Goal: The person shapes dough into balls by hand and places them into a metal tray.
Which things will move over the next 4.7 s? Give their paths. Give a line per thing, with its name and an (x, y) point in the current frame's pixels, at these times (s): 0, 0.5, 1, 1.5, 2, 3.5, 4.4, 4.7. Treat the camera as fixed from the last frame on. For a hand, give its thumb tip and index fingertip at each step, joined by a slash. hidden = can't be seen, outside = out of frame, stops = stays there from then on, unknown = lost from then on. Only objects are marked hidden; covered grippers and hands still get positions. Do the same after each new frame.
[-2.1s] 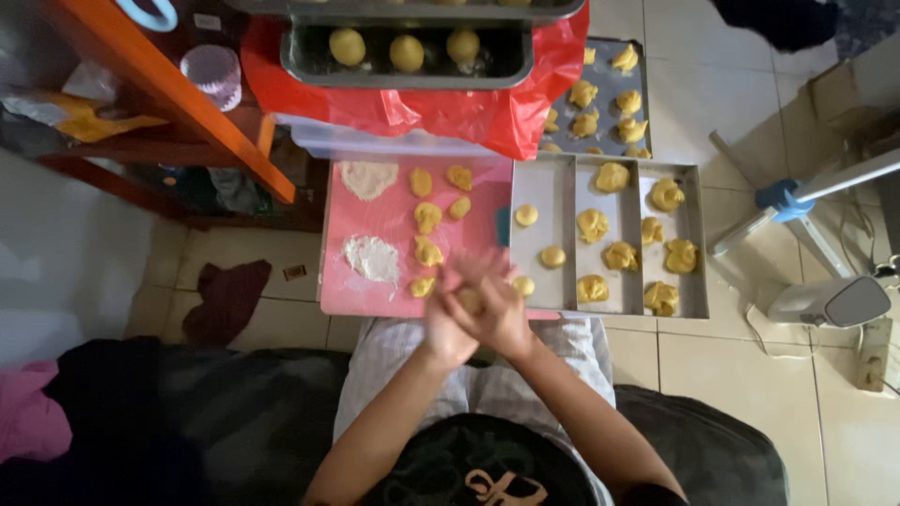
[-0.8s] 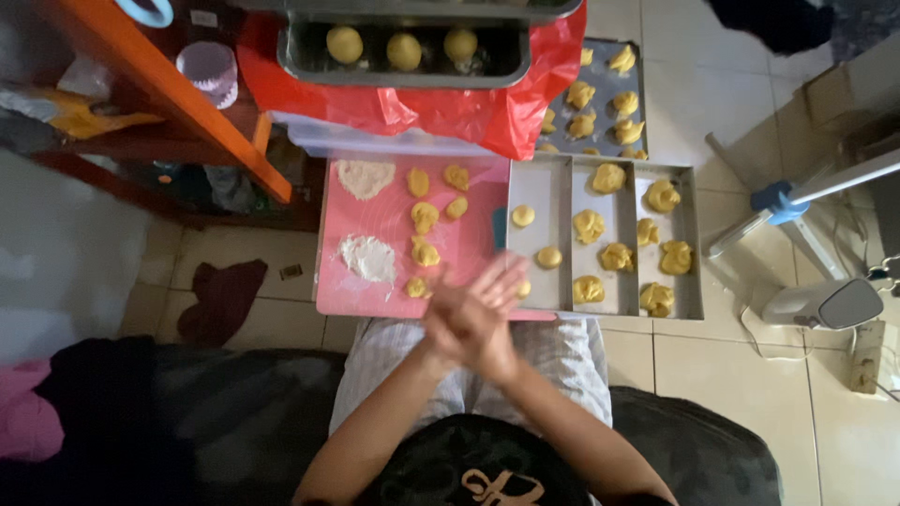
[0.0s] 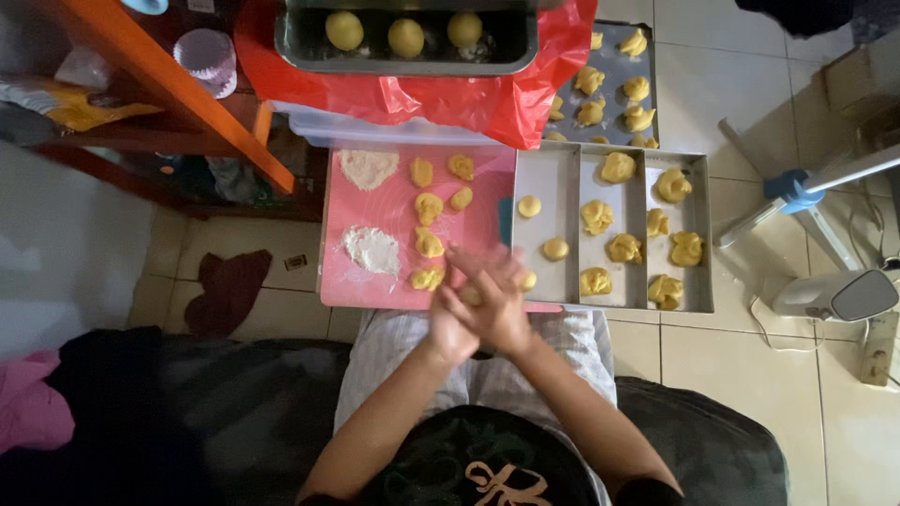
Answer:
yellow dough ball: (470, 294) (468, 292) (466, 291) (465, 290) (453, 301) (468, 330) (469, 328) (465, 340)
left hand: (436, 261)/(499, 246) (416, 255)/(473, 238) (431, 254)/(491, 242) (413, 264)/(482, 237) (415, 250)/(470, 227) (451, 324)/(476, 308) (457, 327)/(478, 296) (451, 318)/(481, 319)
right hand: (436, 305)/(451, 292) (430, 320)/(437, 302) (440, 312)/(443, 289) (426, 298)/(430, 268) (435, 315)/(440, 290) (462, 357)/(473, 300) (479, 328)/(473, 303) (471, 333)/(463, 323)

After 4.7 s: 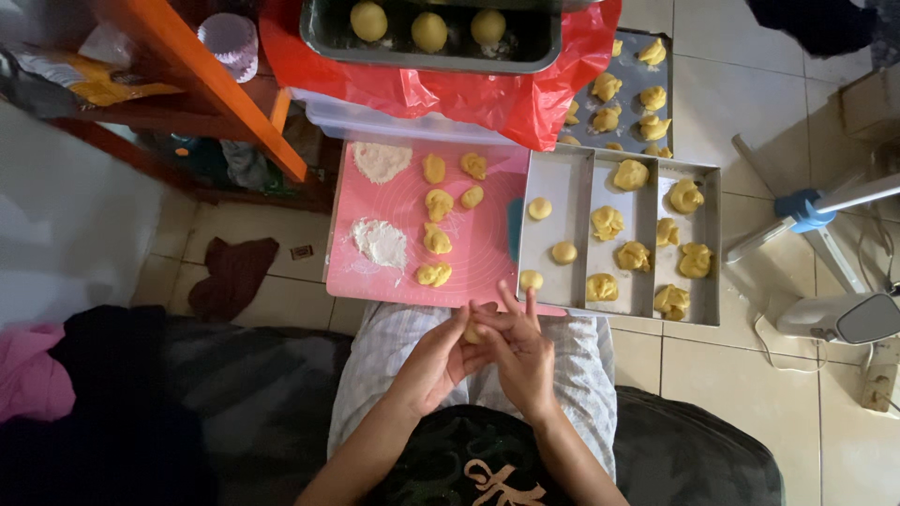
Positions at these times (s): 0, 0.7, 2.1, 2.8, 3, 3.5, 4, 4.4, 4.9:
yellow dough ball: (474, 332) (468, 323) (451, 309) (401, 258) (395, 259) (397, 247) (549, 164) (560, 168) (575, 173)
left hand: (462, 309)/(492, 312) (459, 313)/(476, 289) (440, 300)/(456, 280) (488, 324)/(498, 327) (490, 315)/(496, 313) (488, 307)/(493, 300) (491, 310)/(492, 304) (489, 310)/(490, 307) (491, 322)/(496, 320)
right hand: (481, 325)/(474, 314) (476, 326)/(484, 319) (471, 336)/(465, 297) (410, 264)/(407, 243) (413, 263)/(401, 255) (414, 253)/(405, 250) (552, 169)/(554, 155) (583, 172)/(580, 171) (637, 176)/(642, 163)

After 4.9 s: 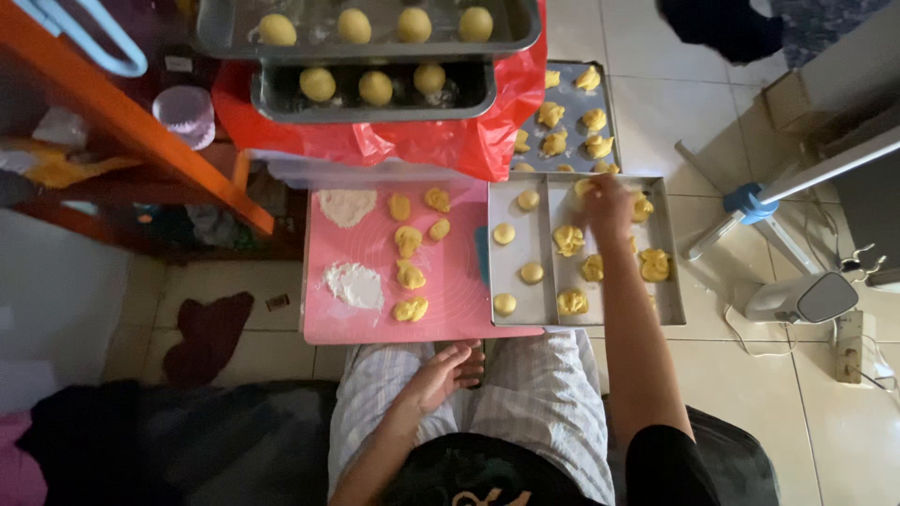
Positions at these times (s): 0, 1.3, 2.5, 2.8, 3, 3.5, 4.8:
yellow dough lump: (586, 190) (457, 319) (442, 320) (449, 354) (455, 358) hidden hidden
left hand: (469, 350)/(475, 347) (438, 310)/(452, 296) (424, 312)/(441, 282) (432, 306)/(461, 308) (420, 297)/(457, 285) (416, 283)/(455, 262) (422, 283)/(478, 268)
right hand: (587, 193)/(590, 180) (573, 184)/(578, 184) (450, 373)/(434, 337) (451, 359)/(438, 339) (436, 347)/(427, 337) (428, 359)/(423, 347) (422, 350)/(421, 331)

